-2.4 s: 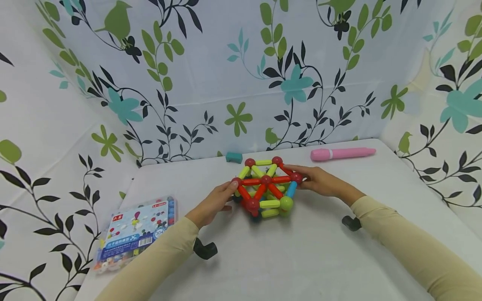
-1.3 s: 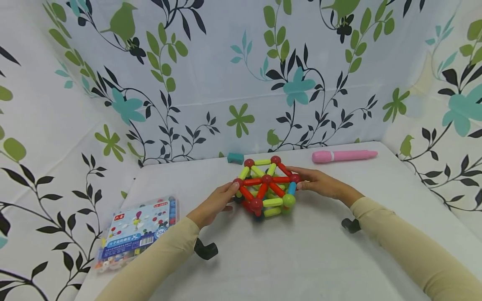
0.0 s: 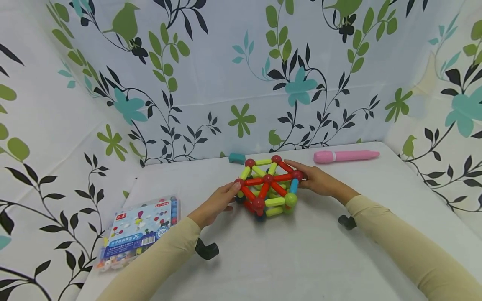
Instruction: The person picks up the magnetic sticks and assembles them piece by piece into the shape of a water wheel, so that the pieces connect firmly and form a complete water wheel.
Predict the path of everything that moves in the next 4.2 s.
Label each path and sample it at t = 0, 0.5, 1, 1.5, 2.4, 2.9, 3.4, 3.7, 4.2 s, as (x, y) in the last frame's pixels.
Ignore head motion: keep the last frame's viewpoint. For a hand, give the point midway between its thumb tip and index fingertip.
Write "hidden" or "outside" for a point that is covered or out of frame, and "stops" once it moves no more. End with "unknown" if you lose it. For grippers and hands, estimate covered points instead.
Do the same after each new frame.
right hand: (286, 174) (291, 170) (289, 173) (287, 170) (286, 169) (290, 171) (294, 178) (294, 182) unknown

